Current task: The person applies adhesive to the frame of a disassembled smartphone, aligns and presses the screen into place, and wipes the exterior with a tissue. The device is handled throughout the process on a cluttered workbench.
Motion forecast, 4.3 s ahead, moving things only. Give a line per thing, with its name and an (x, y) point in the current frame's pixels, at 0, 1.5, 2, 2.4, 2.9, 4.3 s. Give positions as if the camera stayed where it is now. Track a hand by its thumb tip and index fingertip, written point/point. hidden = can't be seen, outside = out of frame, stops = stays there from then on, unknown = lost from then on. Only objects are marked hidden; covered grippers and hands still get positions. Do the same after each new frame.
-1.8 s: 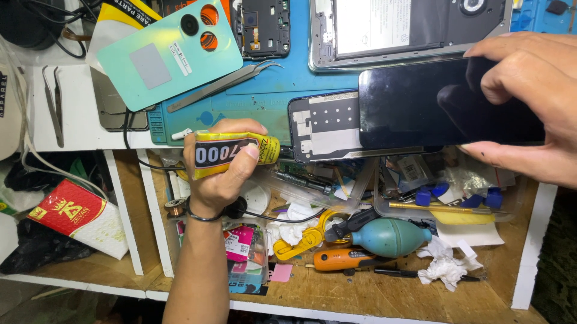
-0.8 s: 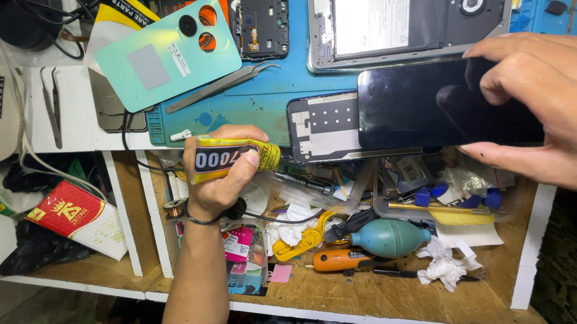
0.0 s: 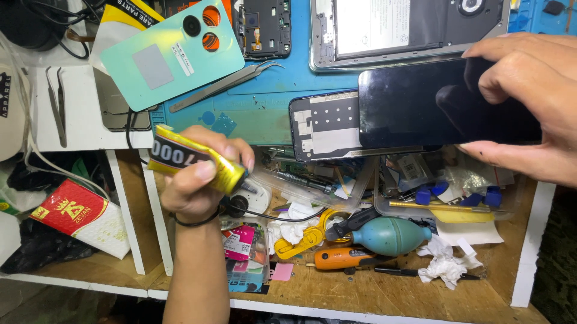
yellow T-7000 glue tube: (197, 160) (258, 205) (266, 205) (268, 204) hidden hidden
black phone screen: (446, 103) (409, 121) (426, 116) (441, 110) (441, 114) (455, 125)
blue-edged phone frame: (361, 124) (361, 124) (361, 124) (361, 124) (361, 124) (356, 137)
left hand: (210, 167)/(226, 159) (267, 194)/(241, 208) (258, 210)/(245, 202) (262, 201)/(242, 191) (306, 189)/(293, 93) (302, 155)/(279, 147)
right hand: (461, 148)/(503, 102) (437, 169)/(474, 124) (452, 165)/(481, 107) (459, 154)/(502, 108) (459, 158)/(499, 109) (468, 169)/(506, 129)

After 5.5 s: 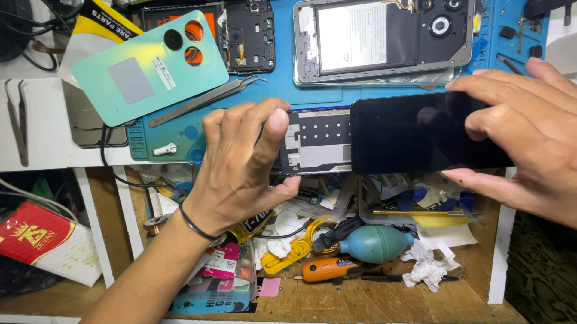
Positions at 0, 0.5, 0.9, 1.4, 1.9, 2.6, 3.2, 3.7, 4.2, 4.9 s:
black phone screen: (431, 133) (417, 126) (414, 125) (410, 127) (398, 131) (375, 136) (357, 136) (351, 134) (345, 134) (342, 135)
blue-edged phone frame: (348, 140) (334, 140) (334, 140) (334, 140) (334, 140) (334, 140) (334, 140) (334, 140) hidden hidden
crumpled white tissue: (284, 231) (284, 231) (284, 231) (295, 223) (290, 222) (292, 223) (279, 263) hidden hidden hidden
left hand: (303, 168)/(277, 126) (294, 170)/(266, 114) (303, 265)/outside (287, 245)/(297, 234) (296, 247)/(279, 250) (316, 279)/(278, 250) (302, 222)/(281, 161) (328, 235)/(306, 156) (333, 234)/(304, 155) (332, 231)/(301, 153)
right hand: (443, 176)/(478, 136) (431, 169)/(463, 125) (428, 165)/(461, 124) (422, 162)/(457, 121) (423, 174)/(446, 128) (397, 178)/(401, 130) (372, 171)/(369, 128) (369, 170)/(363, 124) (366, 172)/(361, 126) (365, 172)/(357, 127)

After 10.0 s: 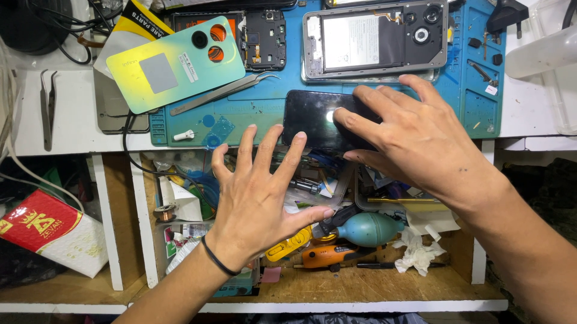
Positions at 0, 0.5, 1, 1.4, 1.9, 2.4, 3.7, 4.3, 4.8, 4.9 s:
black phone screen: (335, 121) (335, 122) (334, 122) (337, 122) (343, 122) (350, 123) (379, 159) (377, 170) stops
blue-edged phone frame: hidden hidden hidden hidden hidden hidden (379, 159) (377, 170) stops
left hand: (332, 215)/(302, 136) (331, 213)/(301, 136) (331, 213)/(301, 136) (325, 215)/(305, 129) (291, 119)/(281, 84) (288, 104)/(296, 72) (340, 177)/(333, 166) (360, 202)/(338, 168) stops
right hand: (349, 151)/(343, 114) (349, 153)/(343, 114) (349, 154)/(341, 113) (349, 158)/(338, 110) (338, 170)/(344, 115) (333, 193)/(338, 120) (392, 197)/(366, 153) (387, 192)/(400, 125) (380, 201)/(403, 124) (381, 200)/(406, 123)

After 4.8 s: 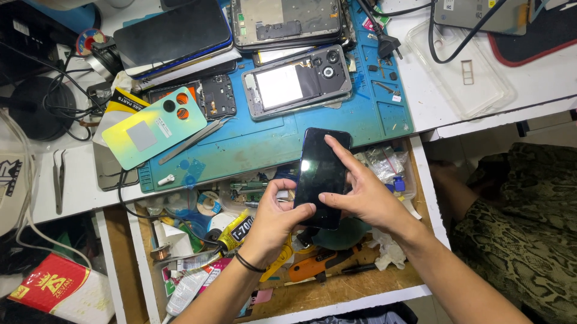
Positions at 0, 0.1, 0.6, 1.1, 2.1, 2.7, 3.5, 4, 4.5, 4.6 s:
black phone screen: (322, 178) (322, 179) (330, 181) (330, 214) (320, 193) (316, 188) (312, 186) (311, 187) (314, 193) (315, 191)
blue-edged phone frame: (322, 178) (322, 179) (328, 181) (328, 214) (318, 193) (314, 189) (310, 187) (309, 187) (314, 193) (315, 191)
left hand: (316, 207)/(297, 186) (316, 206)/(297, 186) (265, 204)/(268, 184) (244, 237)/(236, 170) (230, 236)/(211, 178) (224, 237)/(202, 180) (224, 240)/(202, 182) (241, 228)/(212, 164) (339, 159)/(334, 92) (342, 158)/(339, 91)
right hand: (322, 200)/(329, 137) (323, 199)/(331, 136) (332, 207)/(337, 139) (335, 243)/(334, 175) (321, 220)/(326, 155) (316, 210)/(321, 149) (311, 208)/(316, 145) (310, 209)/(314, 145) (312, 206)/(313, 151) (313, 206)/(314, 154)

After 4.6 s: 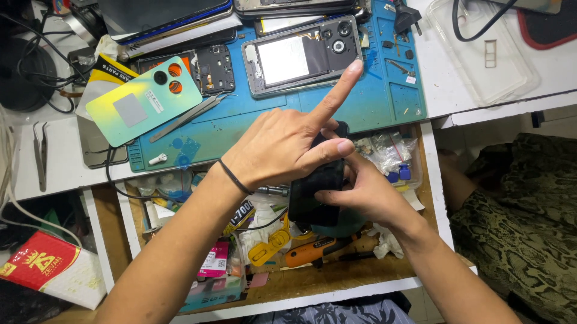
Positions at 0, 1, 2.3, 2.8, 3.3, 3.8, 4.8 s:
crumpled white tissue: (261, 222) (261, 222) (259, 218) (238, 251) (229, 222) (211, 205) (192, 216)
left hand: (353, 144)/(354, 68) (339, 147)/(327, 55) (255, 237)/(256, 244) (213, 254)/(223, 228) (204, 230)/(203, 229) (202, 200)/(195, 178) (203, 197)/(194, 184)
right hand: (316, 194)/(319, 138) (314, 194)/(321, 129) (326, 197)/(323, 126) (327, 196)/(322, 126) stops

